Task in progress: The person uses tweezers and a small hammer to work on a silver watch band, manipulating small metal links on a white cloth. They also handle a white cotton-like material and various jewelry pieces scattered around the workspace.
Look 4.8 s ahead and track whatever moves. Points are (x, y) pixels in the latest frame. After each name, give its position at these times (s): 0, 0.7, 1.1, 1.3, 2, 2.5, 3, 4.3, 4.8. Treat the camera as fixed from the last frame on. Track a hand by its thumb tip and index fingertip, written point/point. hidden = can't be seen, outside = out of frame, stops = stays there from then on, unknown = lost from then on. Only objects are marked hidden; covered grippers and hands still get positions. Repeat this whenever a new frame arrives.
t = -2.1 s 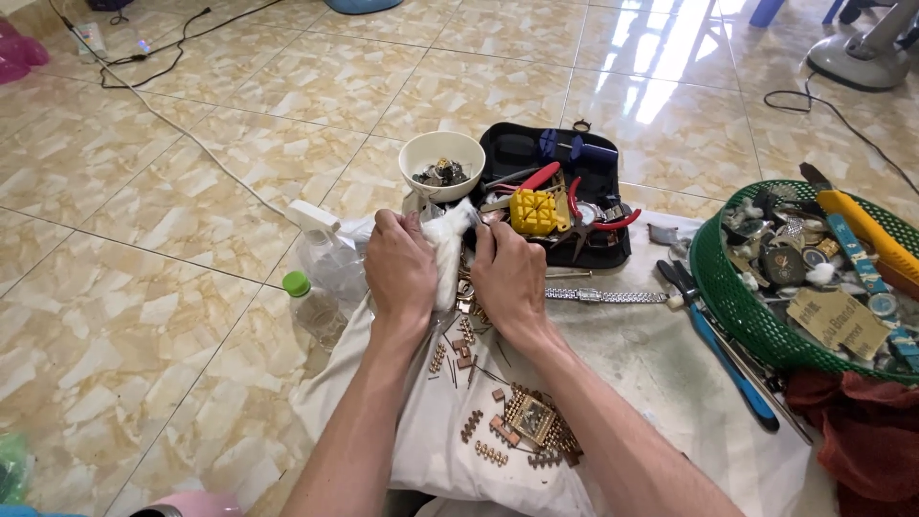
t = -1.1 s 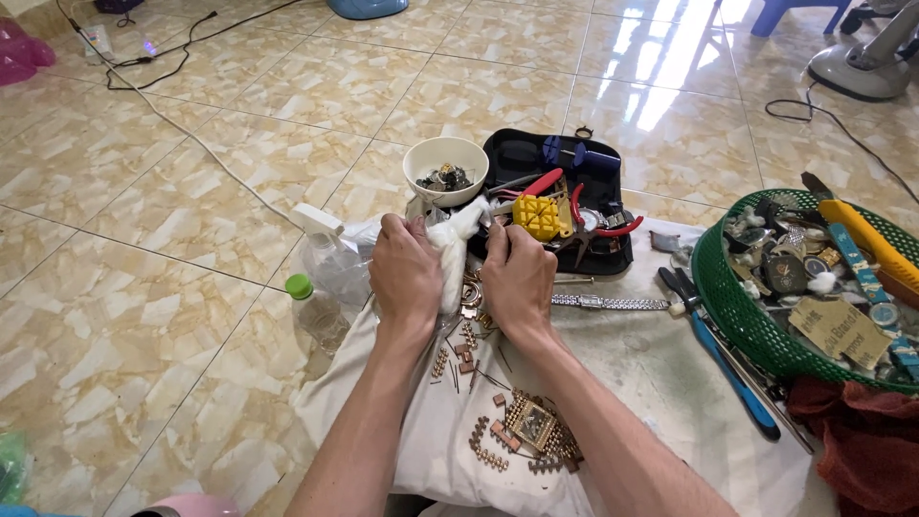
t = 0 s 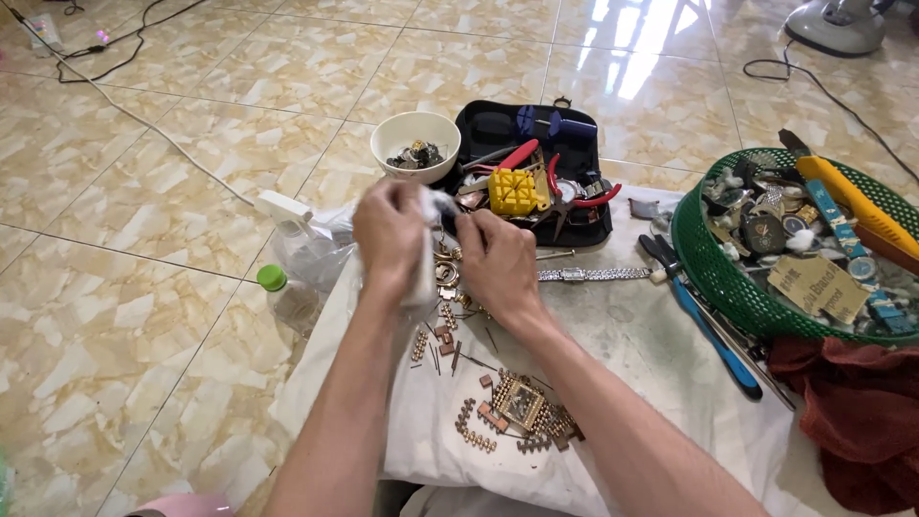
metal tweezers: (454, 210) (452, 216) (454, 211) (450, 216) (449, 220) (453, 212) (457, 210) (485, 203) (484, 196)
left hand: (415, 191)/(423, 198) (421, 185)/(426, 203) (418, 186)/(423, 205) (416, 186)/(424, 206) (418, 186)/(424, 208) (420, 188)/(424, 208) (422, 190)/(423, 209) (420, 189)/(422, 207) (426, 172)/(424, 172)
right hand: (463, 218)/(462, 246) (463, 221)/(456, 245) (462, 223)/(468, 246) (455, 227)/(462, 245) (456, 230)/(465, 249) (459, 220)/(465, 244) (463, 216)/(470, 244) (490, 203)/(487, 233) (490, 196)/(481, 230)

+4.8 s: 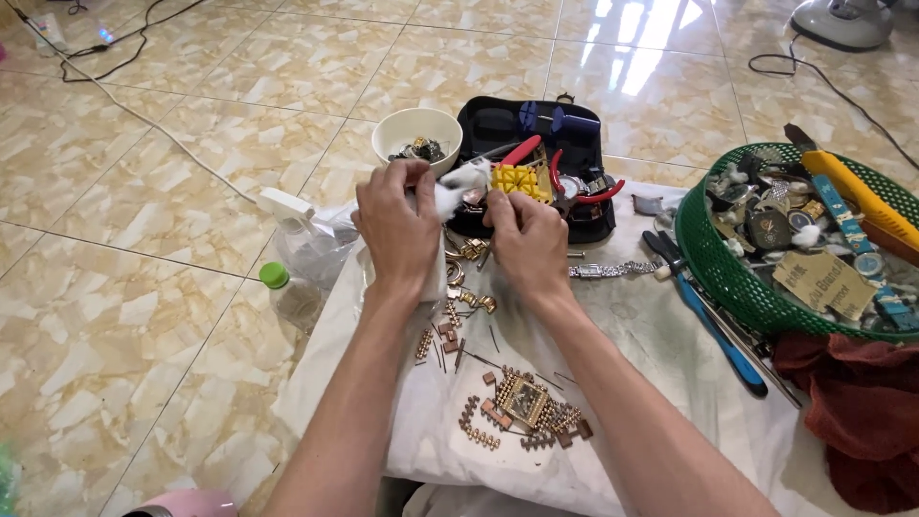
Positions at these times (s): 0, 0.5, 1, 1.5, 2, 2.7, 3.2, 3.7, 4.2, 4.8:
metal tweezers: (488, 194) (470, 202) (462, 199) (467, 200) (393, 157) (392, 178) (399, 178) (397, 179) stops
white cotton wad in clear plastic bag: (438, 251) (389, 263) stops
small white cotton ball: hidden (452, 184) (422, 178) (391, 166) (378, 171) (363, 177) (373, 172) (372, 172) (371, 172) (378, 169)
left hand: (430, 170)/(428, 170) (456, 192)/(459, 170) (411, 177)/(432, 158) (389, 165)/(400, 148) (373, 176)/(384, 166) (357, 178)/(363, 169) (373, 171)/(366, 169) (366, 171)/(371, 172) (372, 173)/(368, 161) (379, 171)/(373, 160)
right hand: (494, 194)/(485, 228) (473, 204)/(462, 236) (475, 207)/(465, 240) (471, 208)/(460, 238) (399, 175)/(381, 181) (396, 196)/(395, 204) (405, 194)/(398, 205) (403, 195)/(394, 212) (404, 195)/(395, 212) (402, 204)/(397, 216)

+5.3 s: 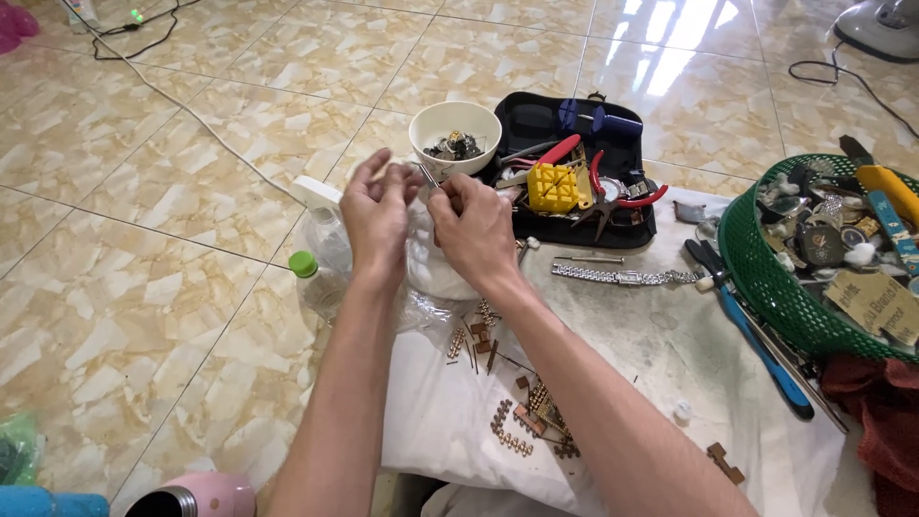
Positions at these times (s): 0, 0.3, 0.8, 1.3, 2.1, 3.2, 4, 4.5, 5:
metal tweezers: (431, 178) (423, 184) (361, 219) (364, 218) (364, 199) (685, 290) (662, 298) (672, 299) (658, 298)
silver metal watch band: (622, 276) (622, 276) (622, 276) (622, 276) (622, 276) (636, 272) stops
small white cotton ball: (412, 159) (399, 161) hidden hidden hidden (658, 268) (649, 273) (644, 277) (634, 273)
clear spray bottle with white nozzle: (327, 234) (327, 234) (333, 233) (336, 229) (341, 235) (370, 238) stops
left hand: (397, 166)/(389, 150) (349, 209)/(287, 159) (356, 226)/(300, 175) (355, 227)/(303, 180) (354, 233)/(286, 170) (623, 283)/(621, 264) (626, 286)/(631, 272) (628, 284)/(638, 269) (629, 283)/(612, 274)
right hand: (438, 198)/(430, 210) (427, 195)/(422, 204) (370, 227)/(388, 247) (375, 227)/(388, 243) (371, 206)/(380, 226) (701, 301)/(692, 297) (681, 304)/(670, 292) (684, 309)/(675, 302) (668, 314)/(673, 321)

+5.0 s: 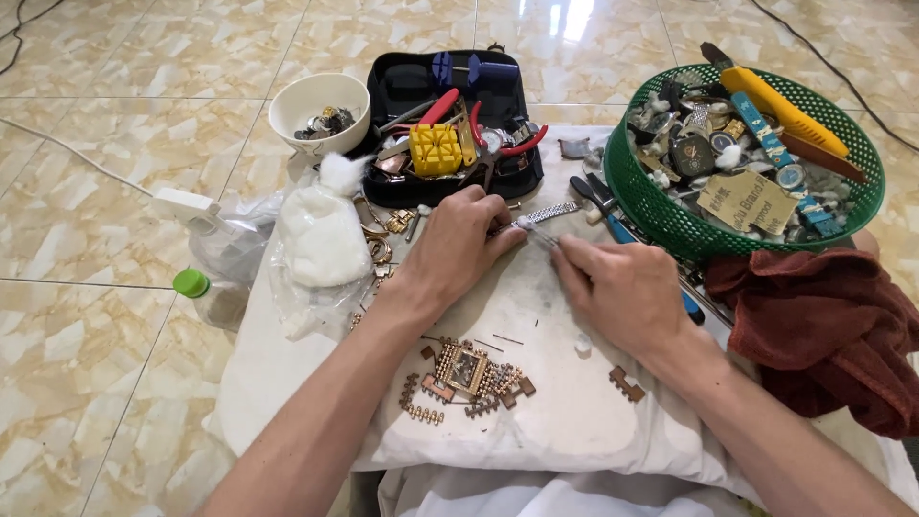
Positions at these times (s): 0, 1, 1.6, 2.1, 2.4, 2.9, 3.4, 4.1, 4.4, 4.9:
metal tweezers: (547, 241) (548, 247) (581, 230) (571, 235) (543, 250) (554, 244) (584, 226) (589, 222) (558, 240) (581, 233)
small white cotton ball: (521, 223) (524, 227) (536, 223) (546, 220) (520, 233) (527, 226) (568, 211) (574, 205) (535, 222) (555, 213)
left hand: (521, 234)/(506, 227) (520, 244)/(507, 238) (516, 240)/(506, 237) (519, 241)/(508, 239) (518, 242)/(509, 236) (512, 251)/(502, 238) stops
right hand: (557, 255)/(566, 261) (564, 263)/(557, 253) (583, 248)/(583, 238) (578, 257)/(575, 248) (558, 269)/(556, 259) (565, 261)/(563, 249) (594, 248)/(590, 232) (603, 236)/(602, 235) (571, 257)/(568, 248) (583, 252)/(586, 239)

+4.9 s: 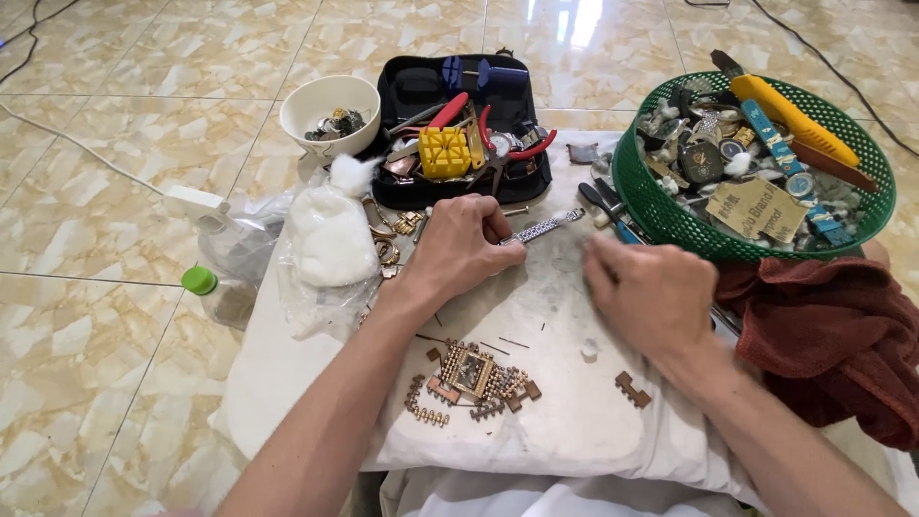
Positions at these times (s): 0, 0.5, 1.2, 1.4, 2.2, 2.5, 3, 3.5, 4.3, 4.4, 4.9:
metal tweezers: (587, 237) (581, 240) (567, 235) (565, 237) (562, 237) (563, 237) (574, 238) (582, 241) (560, 245) (570, 242) (586, 227)
small white cotton ball: (561, 217) (552, 220) (543, 217) (540, 219) (539, 221) (538, 219) (550, 219) (555, 222) (533, 225) (542, 222) (566, 209)
right hand: (589, 256)/(591, 243) (584, 259)/(581, 244) (579, 252)/(576, 239) (577, 253)/(574, 243) (574, 252)/(574, 245) (576, 250)/(575, 242) (588, 250)/(581, 238) (587, 256)/(588, 254) (571, 263)/(568, 254) (574, 261)/(576, 257) (594, 243)/(592, 233)

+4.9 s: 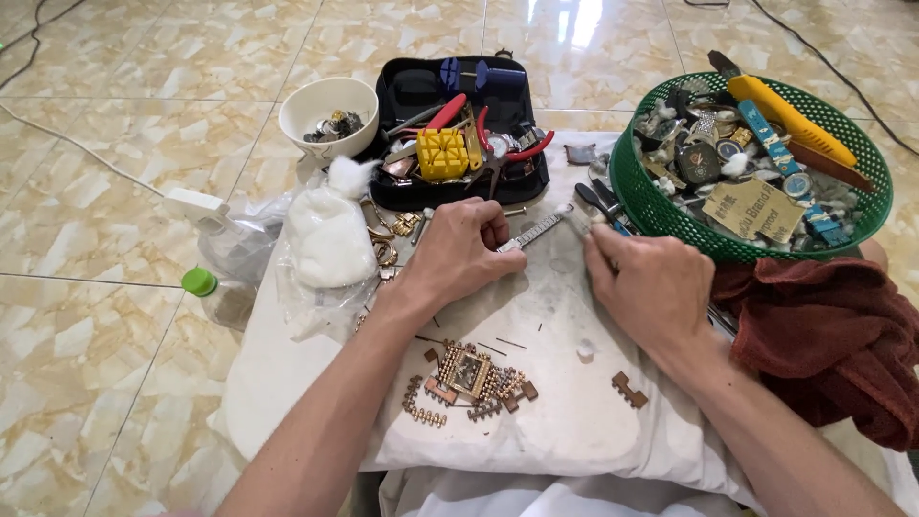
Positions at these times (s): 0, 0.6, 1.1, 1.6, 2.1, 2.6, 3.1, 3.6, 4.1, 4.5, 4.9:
metal tweezers: (583, 227) (574, 237) (548, 252) (583, 230) (569, 234) (547, 251) (573, 237) (593, 224) (551, 243) (548, 245) (573, 238)
small white cotton ball: (563, 210) (551, 219) (522, 231) (563, 213) (543, 215) (522, 232) (548, 219) (576, 209) (528, 225) (522, 229) (549, 219)
right hand: (591, 244)/(589, 234) (588, 258)/(585, 245) (560, 268)/(558, 258) (594, 247)/(593, 240) (579, 255)/(574, 242) (561, 256)/(559, 252) (583, 252)/(580, 245) (596, 247)/(594, 235) (564, 255)/(563, 251) (568, 259)/(565, 252) (582, 259)/(580, 247)

